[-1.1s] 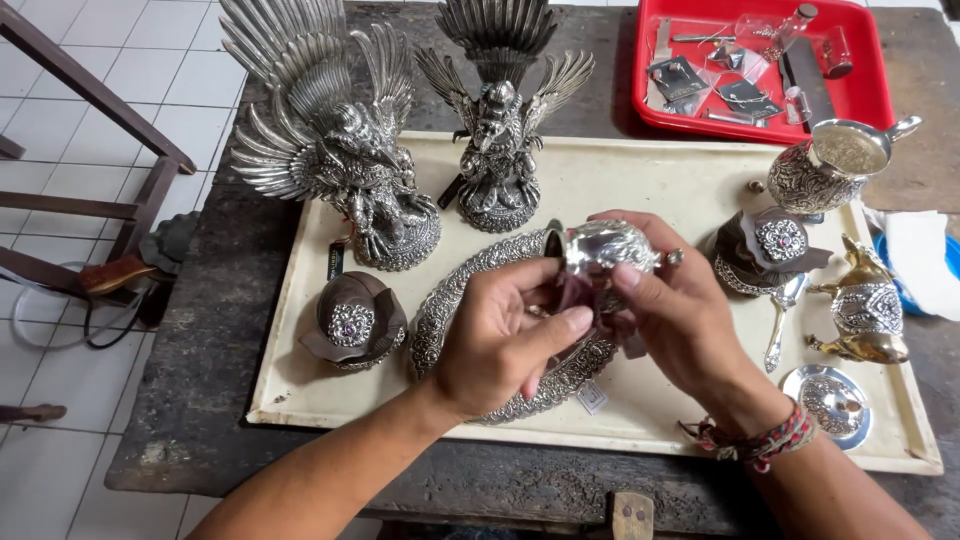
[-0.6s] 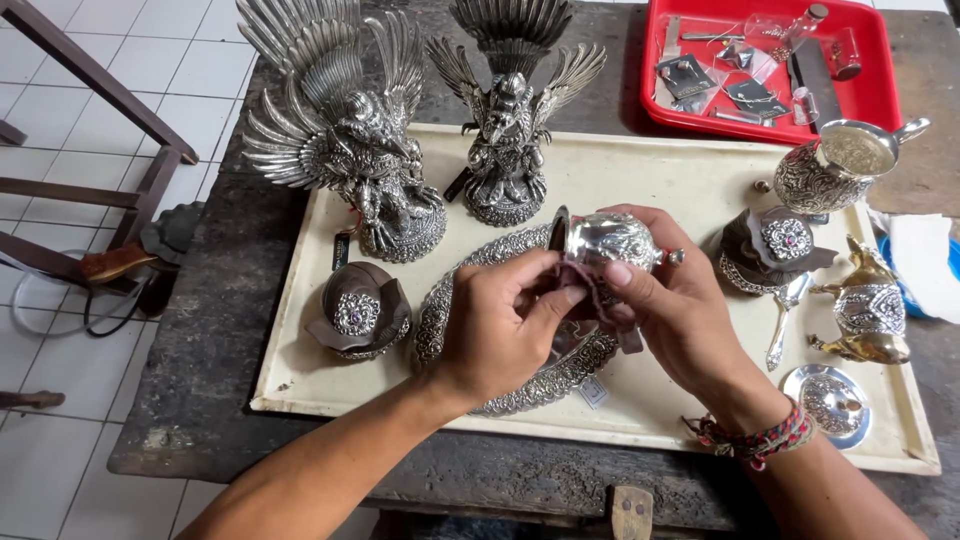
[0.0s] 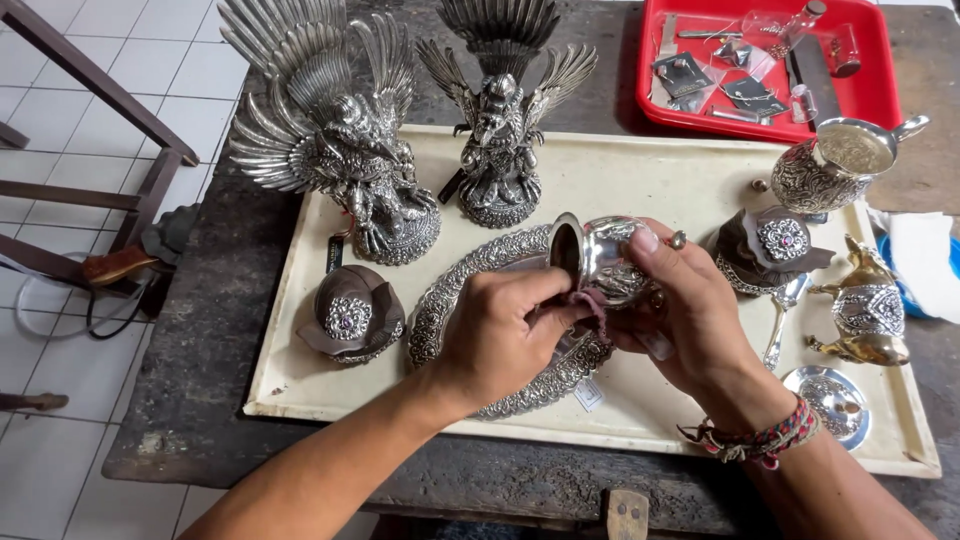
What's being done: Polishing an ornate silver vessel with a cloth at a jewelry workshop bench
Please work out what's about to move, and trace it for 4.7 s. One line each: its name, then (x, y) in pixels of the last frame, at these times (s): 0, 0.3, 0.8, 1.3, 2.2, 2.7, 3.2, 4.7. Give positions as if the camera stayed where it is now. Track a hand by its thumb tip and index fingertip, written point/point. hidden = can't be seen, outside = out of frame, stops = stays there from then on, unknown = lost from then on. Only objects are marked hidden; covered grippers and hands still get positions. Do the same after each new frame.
small ornate silver vessel: (607, 256) (601, 250) (593, 259) (601, 262) (596, 253) (601, 253) (593, 251) (584, 254)
maroon polishing cloth: (588, 305) (569, 312) (563, 287) (588, 309) (557, 298) (572, 298) (552, 293) (547, 284)
left hand: (597, 307)/(588, 299) (575, 298)/(574, 308) (558, 278)/(564, 283) (595, 314)/(581, 317) (577, 286)/(579, 292) (595, 308)/(588, 295) (569, 283)/(576, 286) (551, 263)/(556, 271)
right hand: (632, 237)/(615, 258) (617, 273)/(603, 217) (578, 317)/(610, 219) (638, 238)/(601, 255) (586, 292)/(602, 212) (624, 263)/(603, 221) (582, 294)/(604, 210) (567, 299)/(593, 218)

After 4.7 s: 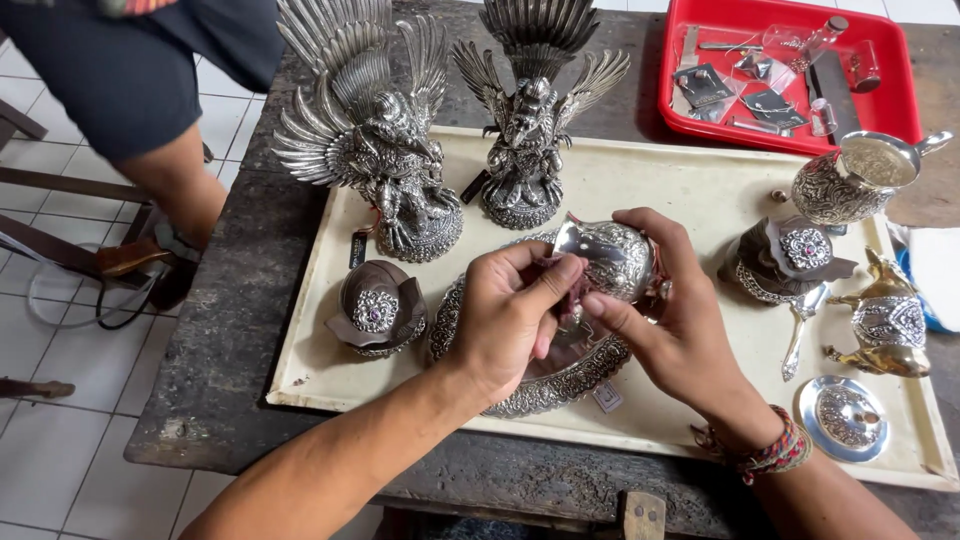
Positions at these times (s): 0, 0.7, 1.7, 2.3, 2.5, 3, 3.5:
maroon polishing cloth: (570, 285) (591, 292) (580, 281) stops
left hand: (576, 264)/(579, 273) (604, 291)/(611, 286) (577, 266)/(577, 258) (578, 262)/(567, 283) (588, 270)/(590, 269) (583, 267)/(585, 272) (579, 267)/(560, 291)
right hand: (590, 300)/(618, 222) (625, 275)/(631, 216) (600, 291)/(616, 220) (576, 320)/(597, 221) (595, 312)/(615, 217) (585, 318)/(615, 218) (578, 327)/(603, 224)

